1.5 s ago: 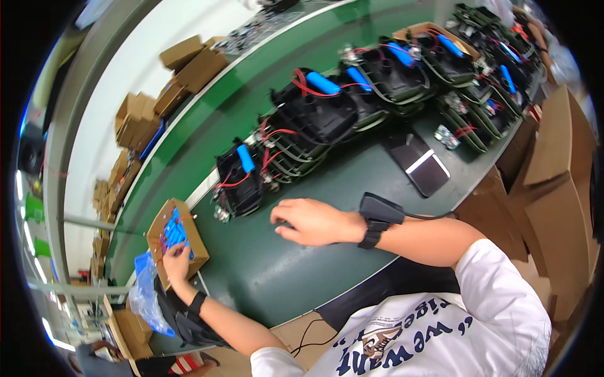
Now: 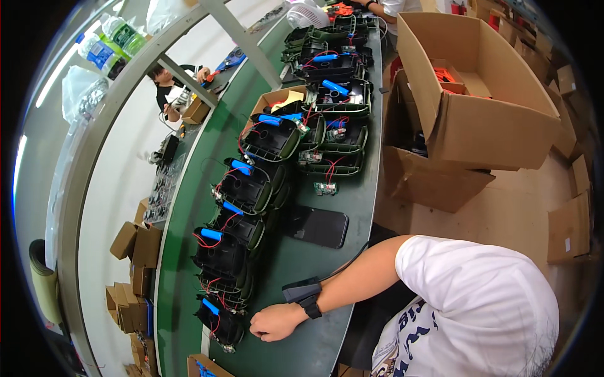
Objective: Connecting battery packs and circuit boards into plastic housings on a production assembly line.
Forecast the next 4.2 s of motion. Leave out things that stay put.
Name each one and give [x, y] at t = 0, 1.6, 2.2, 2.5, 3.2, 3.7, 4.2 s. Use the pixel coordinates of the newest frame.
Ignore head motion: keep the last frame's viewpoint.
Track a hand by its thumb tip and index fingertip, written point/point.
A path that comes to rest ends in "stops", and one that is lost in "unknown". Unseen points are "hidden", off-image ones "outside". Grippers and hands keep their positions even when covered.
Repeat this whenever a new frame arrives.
left hand: [216, 362]/[213, 362] [255, 330]/[250, 324] [258, 325]/[257, 322] [262, 326]/[264, 316] [261, 329]/[260, 320] [260, 327]/[259, 318] [257, 327]/[256, 322]
right hand: [266, 337]/[266, 335] [245, 336]/[241, 337] [246, 331]/[240, 333] [240, 332]/[236, 334] [242, 335]/[242, 337] stops

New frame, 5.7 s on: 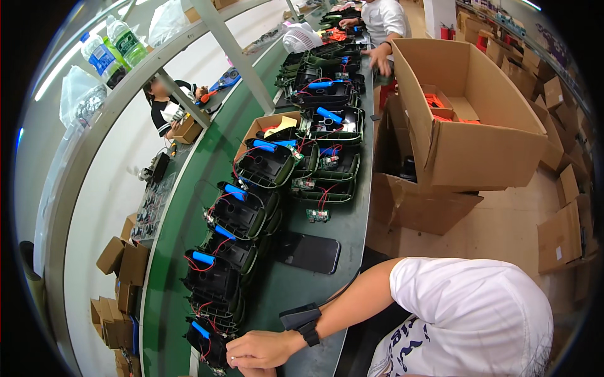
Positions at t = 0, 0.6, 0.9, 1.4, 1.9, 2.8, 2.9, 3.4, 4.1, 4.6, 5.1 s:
left hand: [248, 354]/[242, 350] [230, 340]/[232, 341] [223, 333]/[224, 335] [222, 313]/[216, 312] [258, 336]/[246, 330] [262, 346]/[249, 338] [263, 346]/[250, 338] [263, 347]/[251, 341] [256, 343]/[245, 340] [259, 344]/[247, 341] [261, 346]/[251, 342]
right hand: [237, 363]/[237, 364] [228, 365]/[237, 363] [224, 355]/[230, 354] [238, 338]/[238, 335] [278, 322]/[273, 318] [235, 345]/[237, 342] [235, 346]/[237, 343] [237, 346]/[241, 343] [239, 351]/[240, 344] [239, 352]/[240, 346] [241, 354]/[242, 350]

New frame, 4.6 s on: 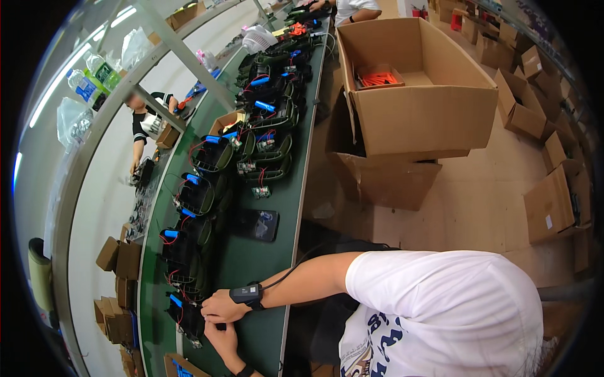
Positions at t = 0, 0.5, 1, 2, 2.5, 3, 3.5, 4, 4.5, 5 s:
right hand: [208, 320]/[210, 316] [209, 321]/[212, 319] [208, 318]/[203, 316] [200, 303]/[196, 300] [202, 302]/[195, 301] [198, 305]/[195, 303] [197, 302]/[196, 300] stops

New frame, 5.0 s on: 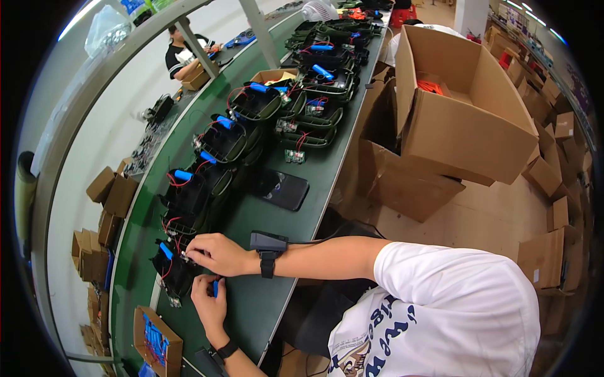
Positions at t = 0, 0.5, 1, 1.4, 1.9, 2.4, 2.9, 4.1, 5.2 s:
blue battery pack with red wire: [215, 288] [215, 285] [219, 277] [224, 288] [225, 292] [228, 294] [228, 296] [219, 298] [215, 294]
left hand: [220, 281]/[215, 280] [226, 278]/[220, 274] [225, 272]/[220, 273] [154, 322]/[153, 324] outside outside outside [185, 290]/[171, 280] [193, 299]/[191, 294]
right hand: [191, 255]/[189, 253] [195, 250]/[191, 249] [192, 249]/[192, 249] [200, 267]/[200, 267] [208, 281]/[207, 281] [210, 279]/[209, 280] [210, 284]/[209, 283] [199, 285]/[200, 283] [198, 279]/[201, 278]

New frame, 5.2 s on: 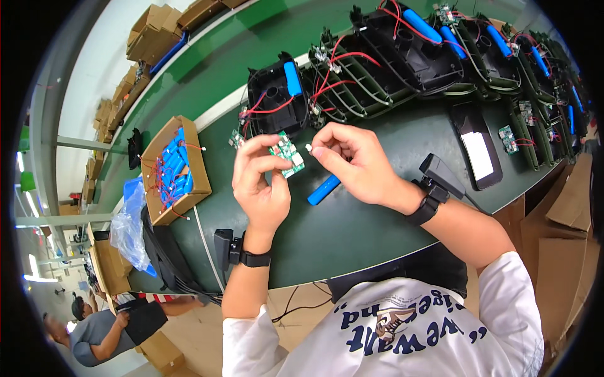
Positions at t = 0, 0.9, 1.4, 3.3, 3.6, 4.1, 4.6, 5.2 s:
blue battery pack with red wire: [324, 189] [317, 196] [320, 195] [334, 179] [335, 178] [329, 186] [320, 194] [321, 199]
green circuit board: [287, 155] [285, 156] [298, 160] [324, 136] [323, 137] [316, 150] [302, 159] [301, 161]
black plastic housing: [135, 149] [135, 149] [135, 149] [135, 149] [135, 149] [135, 149] [135, 149] [171, 109]
left hand: [278, 165]/[286, 163] [285, 162]/[282, 157] [300, 165]/[294, 145] [313, 155]/[301, 137] [305, 149]/[296, 135] [190, 105]/[184, 105] [167, 112]/[167, 118] [161, 112]/[163, 107]
right hand: [316, 153]/[318, 153] [316, 172]/[321, 168] [315, 163]/[316, 159] [337, 128]/[337, 133] [334, 135]/[333, 139] [320, 152]/[322, 153] [308, 167]/[316, 162] [304, 168]/[312, 161]

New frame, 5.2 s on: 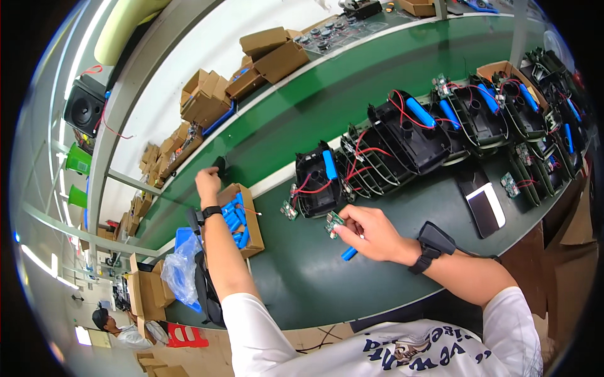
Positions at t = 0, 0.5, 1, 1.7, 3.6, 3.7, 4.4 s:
blue battery pack with red wire: [349, 253] [345, 247] [360, 261] [353, 242] [354, 235] [354, 236] [359, 242]
green circuit board: [334, 224] [330, 233] [333, 219] [338, 188] [354, 200] stops
black plastic housing: [219, 167] [221, 159] [267, 265] [349, 264] stops
left hand: [215, 172]/[216, 167] [228, 161]/[212, 151] [285, 272]/[277, 274] [372, 274]/[364, 268] [363, 235]/[350, 219] [364, 235]/[350, 220] [340, 221]/[342, 211]
right hand: [336, 229]/[343, 225] [339, 238]/[339, 230] [341, 224]/[341, 215] [345, 188]/[344, 187] [362, 192]/[361, 200] [361, 194]/[360, 201] [357, 201]/[357, 204]

